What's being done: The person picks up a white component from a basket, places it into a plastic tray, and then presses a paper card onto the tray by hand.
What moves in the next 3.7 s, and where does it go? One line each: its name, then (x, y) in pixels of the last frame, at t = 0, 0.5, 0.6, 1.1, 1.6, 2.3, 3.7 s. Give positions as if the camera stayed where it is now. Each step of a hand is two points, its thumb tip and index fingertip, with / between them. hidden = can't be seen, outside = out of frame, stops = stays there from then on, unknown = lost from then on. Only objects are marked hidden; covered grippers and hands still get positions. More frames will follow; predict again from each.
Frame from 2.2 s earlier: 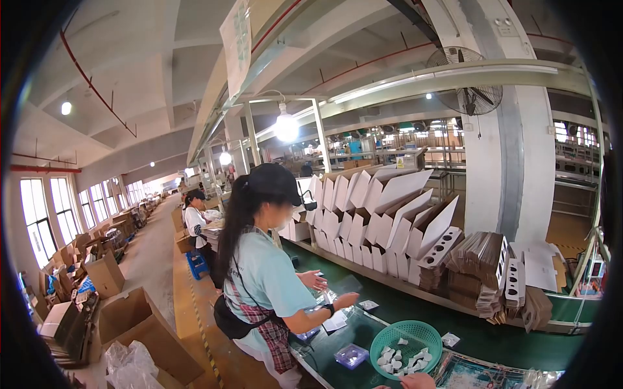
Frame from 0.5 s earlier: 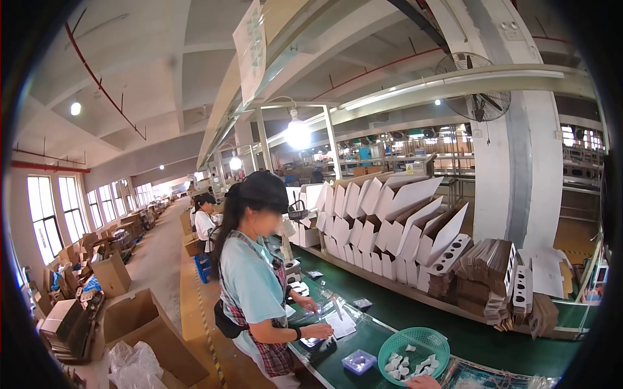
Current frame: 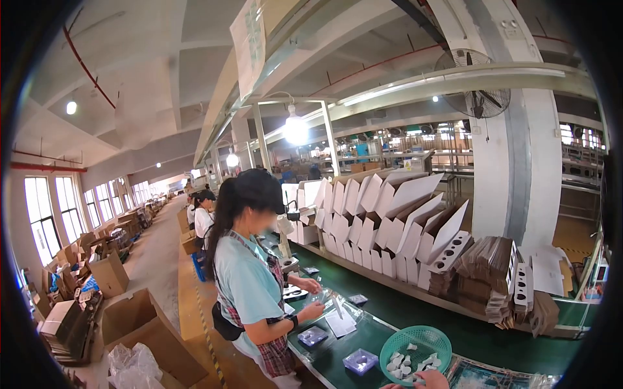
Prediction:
white plastic component: hidden hidden hidden hidden (404, 354) (423, 380) hidden
left hand: (398, 387)/(404, 388) (385, 386)/outside (372, 385)/outside (359, 383)/(366, 386) (376, 369)/(385, 369) (412, 379)/(421, 373) outside
right hand: (417, 383)/(416, 379) (432, 357)/(432, 361) (434, 352)/(434, 356) (405, 353)/(411, 354) (408, 355)/(408, 351) (427, 385)/(432, 379) (445, 387)/(452, 384)

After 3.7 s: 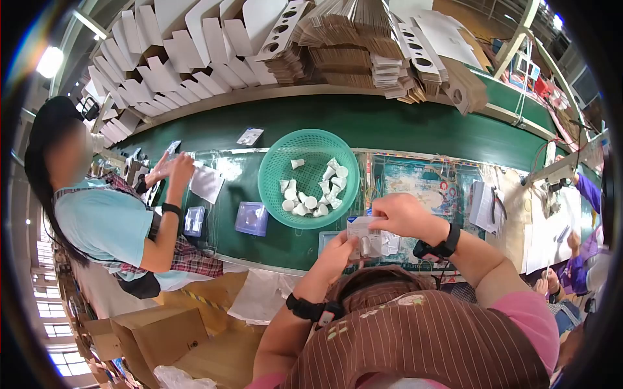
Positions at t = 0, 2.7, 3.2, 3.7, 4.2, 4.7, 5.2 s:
clear plastic blister tray: (362, 240) (352, 123) stops
clear plastic blister tray: hidden hidden hidden (323, 262) (322, 255) (281, 247) (271, 238)
printed paper card: (364, 235) (352, 123) stops

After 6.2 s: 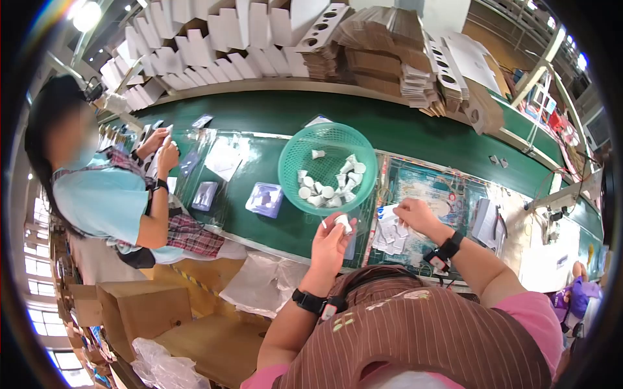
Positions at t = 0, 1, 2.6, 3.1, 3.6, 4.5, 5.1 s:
clear plastic blister tray: (337, 226) (339, 236) (395, 139) stops
clear plastic blister tray: hidden hidden hidden hidden hidden (323, 239) (285, 230)
printed paper card: (388, 214) (389, 220) (395, 139) stops

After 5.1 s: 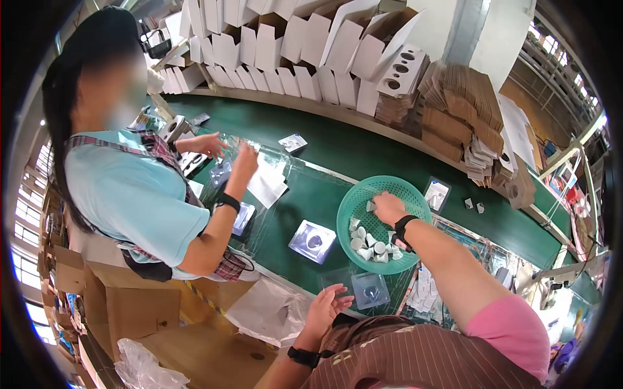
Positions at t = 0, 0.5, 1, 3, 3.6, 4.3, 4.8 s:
clear plastic blister tray: (336, 282) (376, 266) (422, 301) (431, 308) (458, 249) (482, 246) (482, 246)
white plastic component: (371, 206) (387, 251) (405, 284) hidden hidden hidden hidden
printed paper card: hidden hidden hidden (431, 305) (458, 249) (482, 246) (482, 246)
left hand: (331, 292)/(340, 285) (358, 265)/(364, 254) (398, 281)/(401, 270) (404, 288)/(410, 275) (367, 282)/(366, 280) unknown
right hand: (377, 209)/(377, 203) (391, 260)/(397, 249) (413, 295)/(422, 286) (427, 269)/(423, 266) (455, 239)/(452, 244) unknown

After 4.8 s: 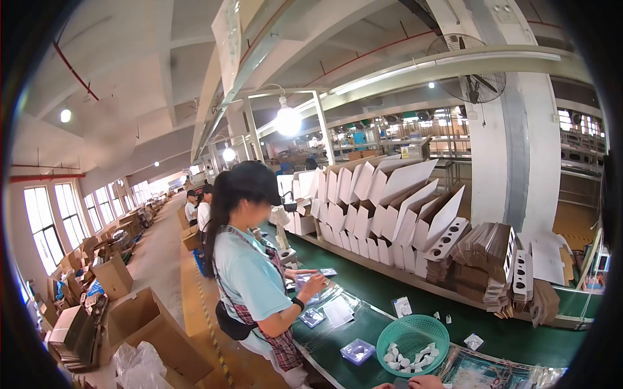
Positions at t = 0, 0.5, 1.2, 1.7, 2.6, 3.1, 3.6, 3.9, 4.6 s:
clear plastic blister tray: (402, 383) (391, 388) outside (405, 371) (382, 340) (411, 354) (417, 364) stops
white plastic component: hidden hidden hidden hidden (409, 351) (414, 368) (403, 381) (396, 385) (397, 385)
left hand: outside outside outside (389, 385)/(395, 388) (377, 363)/(384, 364) (407, 366)/(414, 361) (401, 380)/(406, 374) (394, 383)/(399, 378) (395, 382)/(401, 379)
right hand: (410, 385)/(411, 384) (406, 388)/(406, 384) (402, 388)/(406, 387) (428, 361)/(425, 365) (410, 353)/(415, 351) (416, 374)/(422, 368) outside/(455, 378) stops

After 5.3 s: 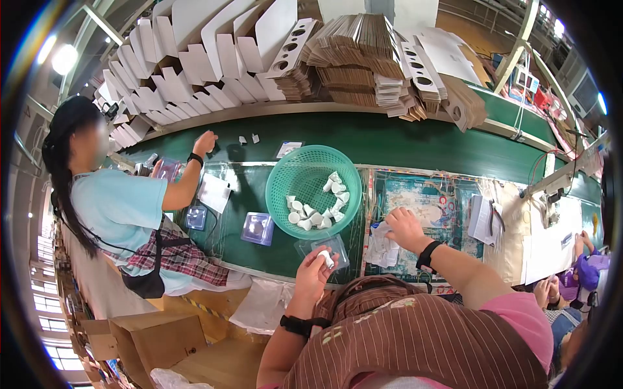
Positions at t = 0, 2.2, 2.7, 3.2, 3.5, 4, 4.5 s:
clear plastic blister tray: (324, 256) (373, 149) stops
clear plastic blister tray: hidden hidden hidden hidden (326, 269) (295, 262) (283, 254)
printed paper card: (382, 232) (373, 149) stops

